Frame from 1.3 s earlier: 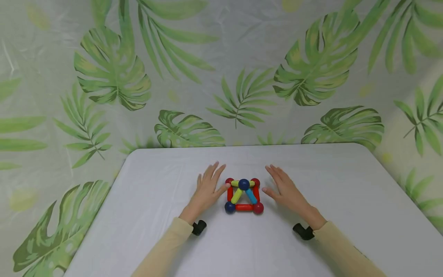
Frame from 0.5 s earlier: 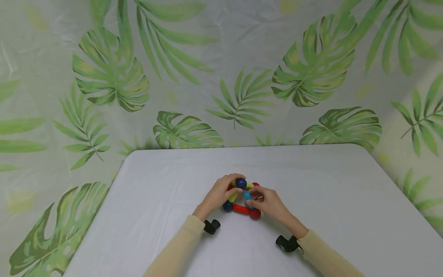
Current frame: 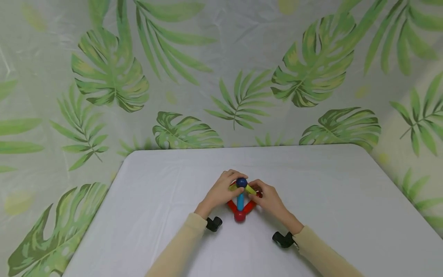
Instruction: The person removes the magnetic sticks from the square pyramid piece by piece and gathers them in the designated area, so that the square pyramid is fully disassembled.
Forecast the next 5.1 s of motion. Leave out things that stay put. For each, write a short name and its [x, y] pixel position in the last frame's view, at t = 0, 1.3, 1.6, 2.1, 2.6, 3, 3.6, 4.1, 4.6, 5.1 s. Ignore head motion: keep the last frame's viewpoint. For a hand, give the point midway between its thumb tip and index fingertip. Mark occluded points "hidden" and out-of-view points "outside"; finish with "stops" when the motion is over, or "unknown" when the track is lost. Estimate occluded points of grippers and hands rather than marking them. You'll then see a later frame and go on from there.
dark blue magnetic ball: [242, 183] [240, 186] [242, 185] [241, 186] [241, 179] [229, 167] [233, 162] stops
red magnetic ball: [239, 216] hidden hidden hidden hidden [226, 189] stops
red magnetic ball: [260, 194] [235, 222] [230, 216] stops
red magnetic ball: hidden [257, 197] [257, 202] [257, 210] [257, 215] stops
light blue magnetic stick: [240, 202] [231, 189] [231, 186] [231, 187] [234, 190] [234, 190] [234, 190] [234, 190] [234, 189] [216, 173]
yellow-green magnetic stick: [251, 190] [235, 205] stops
yellow-green magnetic stick: [233, 187] hidden hidden hidden [248, 190] stops
yellow-green magnetic stick: hidden [249, 195] [249, 195] [250, 201] stops
red magnetic stick: [232, 206] hidden hidden hidden [241, 189] stops
red magnetic stick: [249, 207] [227, 213] [226, 207] [227, 204] stops
left hand: [248, 183] [247, 186] [247, 184] [247, 186] [246, 178] [234, 165] [236, 161] [230, 161] [239, 188] [223, 172]

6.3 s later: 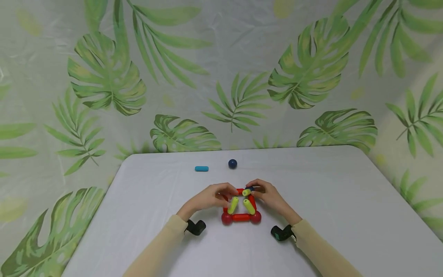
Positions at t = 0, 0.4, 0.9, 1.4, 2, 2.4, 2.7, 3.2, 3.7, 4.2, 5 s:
yellow-green magnetic stick: [233, 205] [231, 201] [202, 178] [202, 173] stops
yellow-green magnetic stick: [246, 192] [246, 192] [246, 192] [246, 192] [246, 192] [236, 188] [209, 181] [202, 175] stops
yellow-green magnetic stick: [249, 206] [249, 206] [249, 206] [249, 206] [249, 206] [249, 206] [249, 206] [249, 206] [249, 206] [237, 204] [200, 178]
left hand: [237, 197] [237, 199] [204, 174] [200, 170] [245, 186] [233, 186] [210, 178] [200, 173] [240, 194] [237, 204] [200, 177]

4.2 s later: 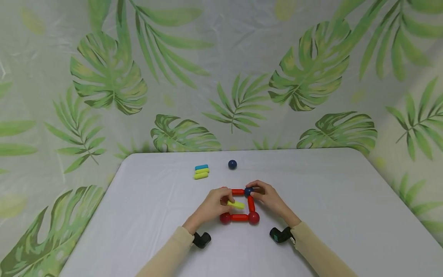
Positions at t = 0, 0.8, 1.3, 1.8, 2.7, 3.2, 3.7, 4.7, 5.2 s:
red magnetic ball: [224, 189] [224, 189] [224, 192] [222, 189] [223, 166] stops
yellow-green magnetic stick: [236, 205] [200, 178] stops
red magnetic stick: [237, 192] [237, 192] [237, 192] [237, 192] [237, 192] [237, 192] [237, 192] [202, 182] [199, 182]
left hand: [237, 204] [200, 177] [225, 189] [230, 189] [227, 163] [234, 178] [239, 189] [213, 183] [227, 198]

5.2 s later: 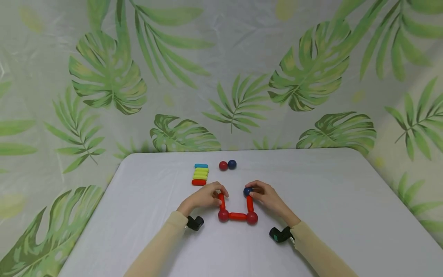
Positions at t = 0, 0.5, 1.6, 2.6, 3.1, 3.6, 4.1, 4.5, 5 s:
dark blue magnetic ball: [248, 192] [248, 192] [248, 192] [248, 192] [248, 192] [247, 193] [247, 192] [248, 193] [253, 201]
red magnetic ball: [224, 215] [224, 215] [224, 216] [224, 174] stops
red magnetic ball: [252, 219] [252, 219] [252, 219] [252, 219] [252, 219] [252, 219] [252, 219] [247, 219] [228, 209]
red magnetic stick: [221, 202] [200, 186] stops
red magnetic stick: [237, 217] [237, 217] [237, 217] [237, 217] [240, 218] [228, 207] [196, 191] stops
red magnetic stick: [250, 205] [250, 205] [250, 205] [250, 205] [250, 205] [250, 205] [250, 205] [248, 205] [241, 205]
left hand: [227, 198] [201, 184] [232, 218] [227, 171] [242, 217] [230, 206] [198, 189] [203, 188] [236, 209]
right hand: [251, 189] [251, 189] [250, 189] [250, 190] [250, 189] [250, 189] [250, 189] [250, 190] [253, 199]

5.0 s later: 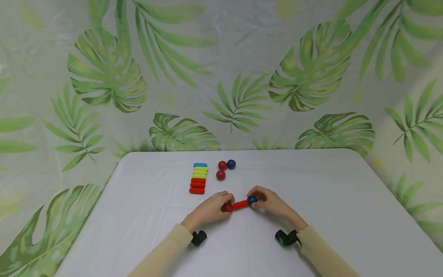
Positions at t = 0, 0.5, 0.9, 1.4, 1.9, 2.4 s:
red magnetic ball: [227, 209] [230, 180] [231, 173] stops
red magnetic stick: [240, 205] [240, 204] [240, 204] [239, 204] [236, 198] [203, 193]
left hand: [235, 209] [235, 178] [236, 172] [240, 185] [239, 199] [206, 193]

